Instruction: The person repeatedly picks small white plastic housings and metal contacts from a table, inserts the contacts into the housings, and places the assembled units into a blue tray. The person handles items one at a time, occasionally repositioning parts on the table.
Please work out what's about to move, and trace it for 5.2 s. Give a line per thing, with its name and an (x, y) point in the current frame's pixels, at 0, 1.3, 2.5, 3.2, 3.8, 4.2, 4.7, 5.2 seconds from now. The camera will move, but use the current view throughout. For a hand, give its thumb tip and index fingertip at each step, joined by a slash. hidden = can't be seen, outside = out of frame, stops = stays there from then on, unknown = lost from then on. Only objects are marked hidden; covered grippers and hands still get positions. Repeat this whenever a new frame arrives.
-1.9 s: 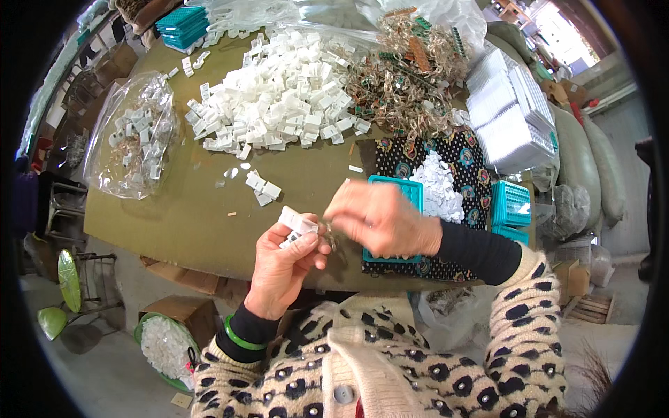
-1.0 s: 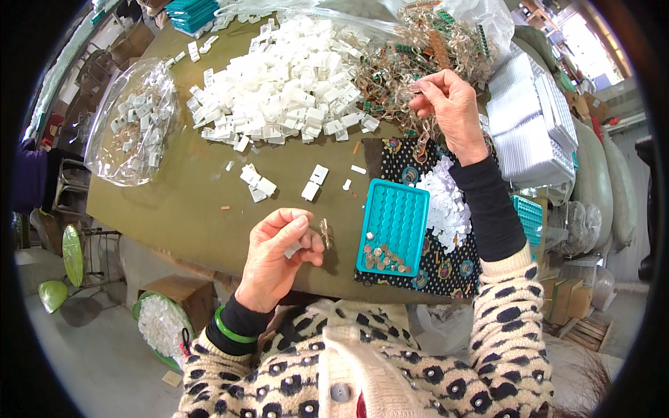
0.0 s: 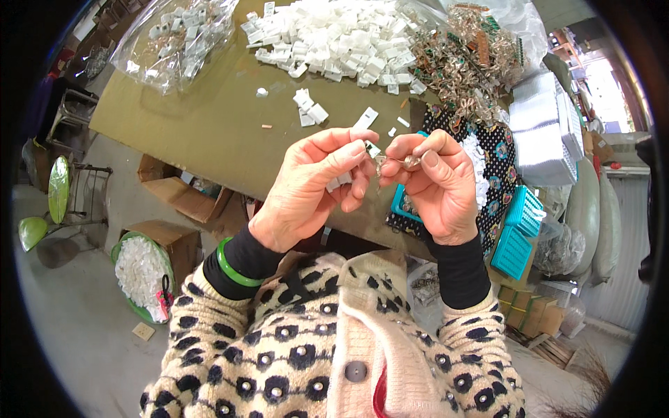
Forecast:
white hinged plastic housing: (366, 120) (366, 120) (386, 171) (372, 174) (366, 176) (373, 171) (382, 176) (380, 181)
white plastic housing with wires: (338, 182) (352, 228) (350, 209) (343, 213) (345, 215) (346, 217) (348, 219) (343, 198)
metal contact with LED wires: (389, 159) (387, 212) (376, 197) (358, 208) (350, 213) (359, 210) (397, 197) (386, 198)
left hand: (355, 143)/(372, 133) (373, 192)/(377, 201) (373, 169)/(382, 166) (361, 172)/(369, 173) (356, 176)/(365, 175) (363, 168)/(367, 170) (370, 194)/(378, 169) (373, 205)/(374, 180)
right hand: (436, 150)/(424, 150) (404, 214)/(407, 215) (395, 206)/(400, 197) (370, 216)/(375, 211) (367, 222)/(365, 211) (371, 237)/(369, 226) (403, 203)/(406, 198) (394, 203)/(392, 199)

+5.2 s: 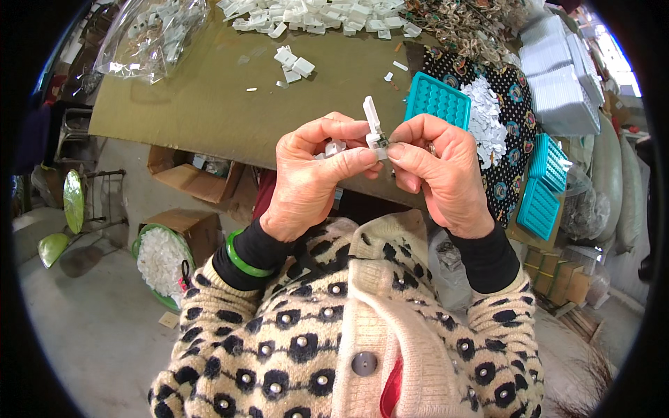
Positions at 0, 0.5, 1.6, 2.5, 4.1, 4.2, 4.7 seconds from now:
white hinged plastic housing: (373, 125) (349, 122) (321, 126) (360, 145) (358, 158) (370, 158) (398, 147)
white plastic housing with wires: (333, 149) (324, 144) (302, 144) (322, 168) (337, 167) (345, 166) (357, 161)
metal contact with LED wires: (383, 144) (372, 144) (337, 138) hidden (357, 168) (365, 168) (387, 159)
left hand: (369, 154)/(367, 125) (354, 142)/(345, 129) (329, 140)/(319, 132) (354, 144)/(345, 137) (358, 171)/(355, 158) (367, 173)/(365, 159) (386, 166)/(389, 142)
right hand: (393, 148)/(391, 145) (379, 155)/(384, 147) (367, 164)/(371, 163) (376, 154)/(381, 155) (445, 117)/(444, 117) (456, 122)/(450, 120) (451, 177)/(455, 168)

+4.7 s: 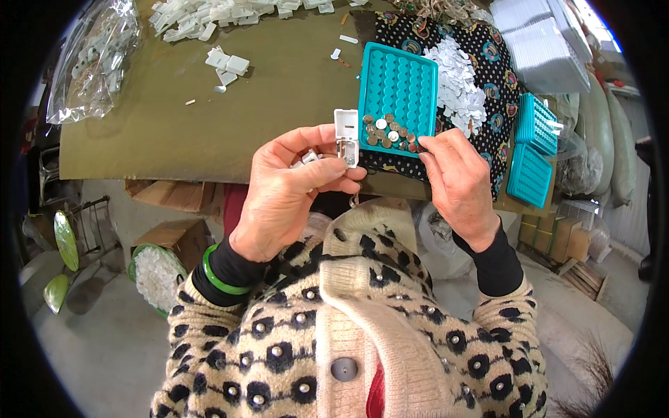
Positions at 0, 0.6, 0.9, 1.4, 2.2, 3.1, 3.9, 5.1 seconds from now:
white hinged plastic housing: (347, 138) (362, 139) (353, 136) (347, 141) (363, 134) (357, 144) (339, 151) (349, 171)
white plastic housing with wires: (307, 159) (315, 167) (308, 162) (303, 167) (326, 186) hidden (304, 198) (332, 202)
metal contact with LED wires: (342, 150) (352, 155) (345, 150) (349, 150) (358, 150) (351, 160) (329, 158) hidden
left hand: (341, 160)/(342, 130) (351, 168)/(351, 137) (346, 164)/(346, 133) (342, 163)/(342, 146) (343, 150)/(360, 124) (339, 157)/(347, 144) (316, 155)/(322, 143) (325, 156)/(332, 166)
right hand: (425, 156)/(427, 146) (371, 157)/(370, 149) (378, 163)/(368, 144) (417, 140)/(413, 131) (412, 138)/(415, 132) (364, 161)/(370, 154) (357, 136)/(349, 113) (331, 178)/(340, 151)

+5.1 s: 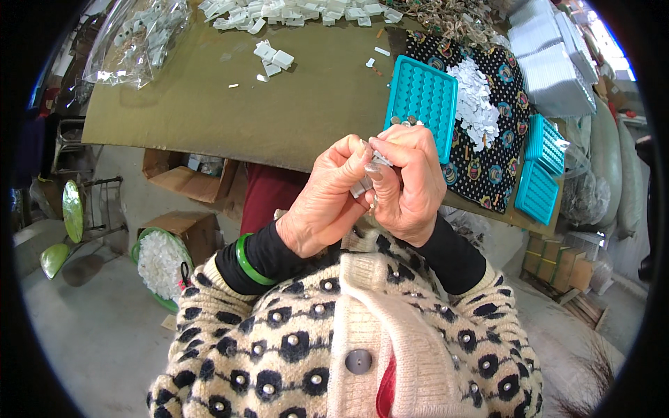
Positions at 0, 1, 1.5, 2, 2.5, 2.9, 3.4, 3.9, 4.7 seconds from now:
white plastic housing with wires: (360, 188) (345, 179) (340, 184) (341, 184) hidden hidden hidden hidden hidden
left hand: (359, 145)/(362, 157) (359, 150)/(368, 134) (356, 154)/(370, 142) (358, 149)/(371, 143) (372, 162)/(376, 157) (385, 168)/(380, 165) outside (296, 100)/(295, 109) (377, 78)/(372, 88)
right hand: (363, 163)/(375, 139) (482, 148)/(484, 145) (409, 154)/(404, 150) (391, 161)/(389, 153) (397, 171)/(401, 168) (398, 180)/(398, 177) (446, 154)/(450, 155) (463, 51)/(457, 43) (448, 12)/(454, 15)

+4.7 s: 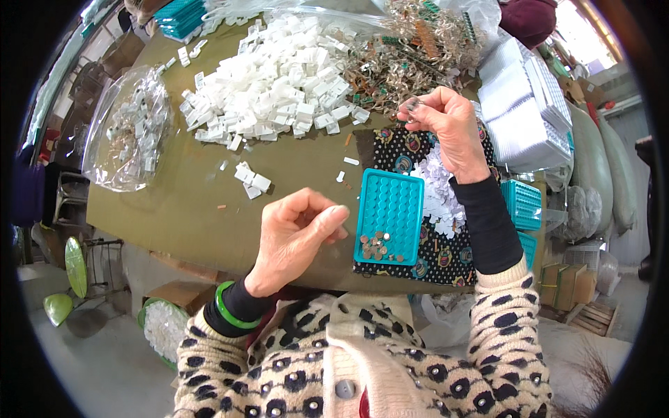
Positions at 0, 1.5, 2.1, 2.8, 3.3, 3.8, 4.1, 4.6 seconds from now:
metal contact with LED wires: (412, 107) (324, 246) (322, 266) (339, 253) (327, 260) (329, 245) (335, 236) (326, 248)
white hinged plastic housing: hidden hidden hidden hidden hidden (288, 213) (307, 223) (314, 238)
left hand: (341, 209)/(339, 215) (311, 251)/(319, 244) (299, 267)/(309, 273) (274, 177)/(262, 171) (286, 191)/(278, 184) (283, 226)/(287, 200) (301, 250)/(308, 218) (314, 264)/(307, 238)
right hand: (411, 104)/(417, 106) (338, 251)/(335, 245) (334, 266)/(335, 268) (346, 260)/(347, 255) (336, 265)/(337, 263) (338, 251)/(337, 246) (344, 245)/(346, 240) (335, 256)/(337, 253)

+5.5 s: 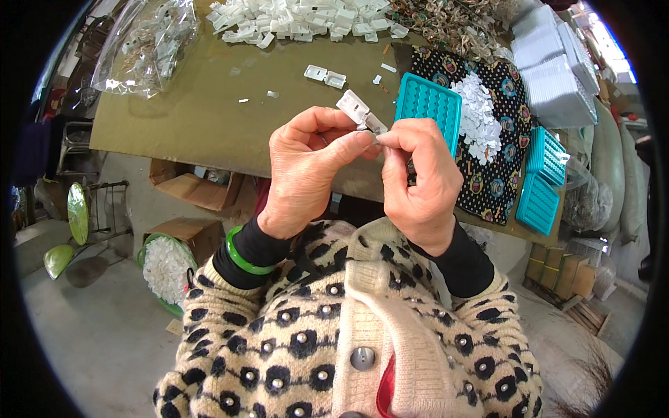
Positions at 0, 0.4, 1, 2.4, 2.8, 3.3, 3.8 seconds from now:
metal contact with LED wires: (374, 133) (366, 130) (353, 142) (368, 161) (370, 145) (375, 149) (378, 152)
white hinged plastic housing: (362, 113) (357, 115) (335, 121) (374, 157) (375, 134) (380, 135) (385, 140)
left hand: (362, 138)/(354, 121) (358, 130)/(348, 115) (332, 130)/(335, 111) (370, 168)/(372, 154) (372, 151)/(377, 129) (376, 156)/(378, 132) (379, 164)/(379, 137)
right hand: (391, 146)/(386, 137) (384, 142)/(378, 138) (364, 143)/(370, 136) (431, 145)/(433, 141) (432, 141)/(432, 131) (425, 142)/(419, 132) (399, 158)/(392, 146)

